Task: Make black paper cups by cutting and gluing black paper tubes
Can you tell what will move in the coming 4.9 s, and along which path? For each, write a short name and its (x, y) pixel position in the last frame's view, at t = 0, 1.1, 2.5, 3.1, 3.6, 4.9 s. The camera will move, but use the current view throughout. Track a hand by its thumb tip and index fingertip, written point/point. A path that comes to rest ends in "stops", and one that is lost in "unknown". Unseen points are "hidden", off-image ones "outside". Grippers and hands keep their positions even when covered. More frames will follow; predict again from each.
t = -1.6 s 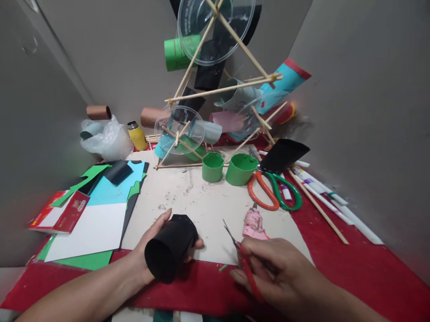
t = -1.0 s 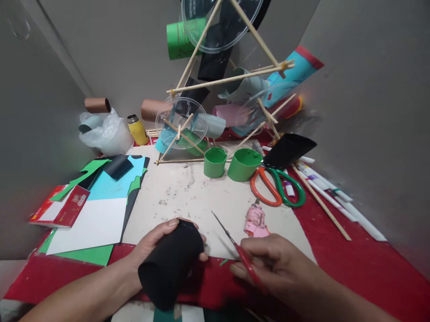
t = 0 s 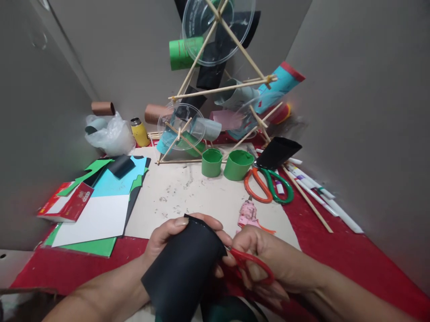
black paper cup: (183, 267) (172, 264) (184, 250) (183, 249) (198, 258) (183, 255)
small red-handled scissors: (239, 259) (225, 245) (241, 228) (246, 236) (246, 242) (234, 250)
left hand: (184, 220)/(219, 226) (174, 216)/(205, 207) (185, 209)/(202, 207) (180, 215)/(198, 223) (196, 227)/(207, 228) (182, 217)/(190, 220)
right hand: (235, 270)/(241, 286) (230, 236)/(236, 249) (230, 240)/(232, 249) (230, 255)/(255, 261) (228, 265)/(225, 265) (224, 273)/(253, 268)

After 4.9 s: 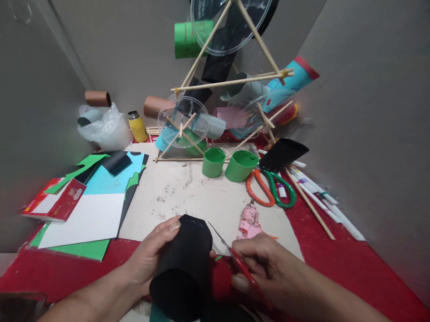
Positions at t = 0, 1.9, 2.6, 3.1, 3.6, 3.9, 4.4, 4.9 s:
black paper cup: (183, 267) hidden (181, 281) (182, 277) (179, 283) (179, 286) (175, 274) (178, 265)
small red-handled scissors: (237, 259) (240, 265) (239, 268) (236, 264) (235, 268) (231, 267) (234, 265) (235, 261)
right hand: (226, 285)/(258, 279) (231, 296)/(267, 289) (234, 300)/(265, 295) (230, 289)/(267, 288) (236, 308)/(265, 297) (230, 305)/(262, 298) (228, 295)/(267, 291) (224, 285)/(264, 282)

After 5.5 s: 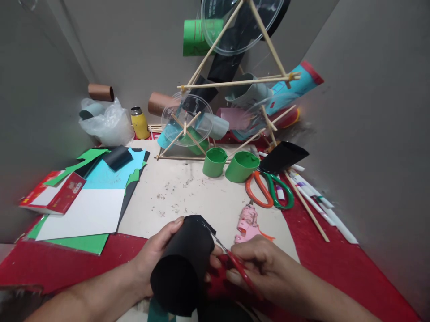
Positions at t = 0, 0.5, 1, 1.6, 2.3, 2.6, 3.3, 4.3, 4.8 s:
black paper cup: (183, 265) (180, 266) (183, 271) (188, 277) (183, 270) (183, 269) (181, 275) (182, 279) (177, 279)
right hand: (222, 274)/(254, 281) (225, 276)/(260, 280) (224, 276)/(259, 281) (224, 277)/(260, 283) (222, 273)/(255, 279) (221, 271)/(254, 279) (222, 274)/(257, 280) (232, 281)/(255, 286) (231, 278)/(256, 285)

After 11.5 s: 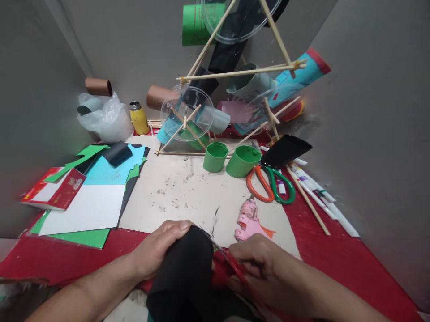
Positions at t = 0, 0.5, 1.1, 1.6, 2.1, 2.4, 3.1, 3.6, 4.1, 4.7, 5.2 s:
black paper cup: hidden (186, 273) (175, 261) (170, 246) (183, 270) (173, 259) (170, 233) (173, 236) (178, 242) (178, 245) (179, 247)
small red-handled scissors: (228, 259) (229, 257) (239, 246) (248, 241) (242, 251) (243, 250) (238, 249) (229, 250) stops
right hand: (227, 282)/(250, 285) (222, 267)/(256, 274) (229, 260)/(257, 269) (250, 245)/(260, 282) (249, 247)/(259, 294) (257, 249)/(258, 281) (222, 267)/(252, 273) (211, 267)/(244, 270) (212, 269)/(245, 271) (212, 262)/(244, 273) (213, 264)/(246, 272)

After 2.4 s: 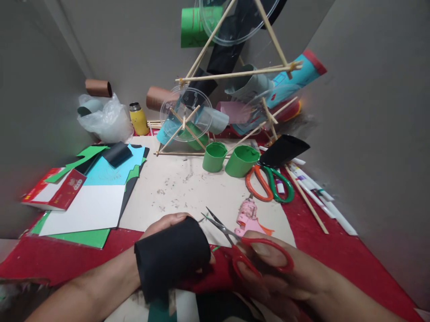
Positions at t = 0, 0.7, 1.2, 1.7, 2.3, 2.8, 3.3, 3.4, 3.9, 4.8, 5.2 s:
black paper cup: (173, 258) (170, 232) (172, 235) (178, 241) (177, 244) (179, 246) (179, 251) (179, 252) (174, 244) (178, 264) (180, 270)
small red-handled scissors: (242, 248) (237, 247) (228, 248) (226, 251) (225, 251) (226, 251) (228, 252) (228, 252) (230, 244) (222, 252) (221, 252)
left hand: (188, 219)/(198, 239) (181, 206)/(187, 198) (180, 205)/(187, 204) (178, 205)/(191, 207) (178, 205)/(191, 209) (181, 208)/(191, 211) (183, 210)/(193, 214) (184, 211)/(194, 217) (180, 208)/(189, 220) (189, 215)/(194, 227) (193, 219)/(198, 233)
right hand: (255, 246)/(257, 278) (221, 265)/(251, 271) (210, 265)/(243, 268) (211, 268)/(244, 269) (211, 261)/(243, 271) (213, 263)/(245, 270) (214, 264)/(246, 271) (215, 265)/(245, 273) (212, 256)/(251, 264) (227, 273)/(233, 279) (220, 270)/(227, 278)

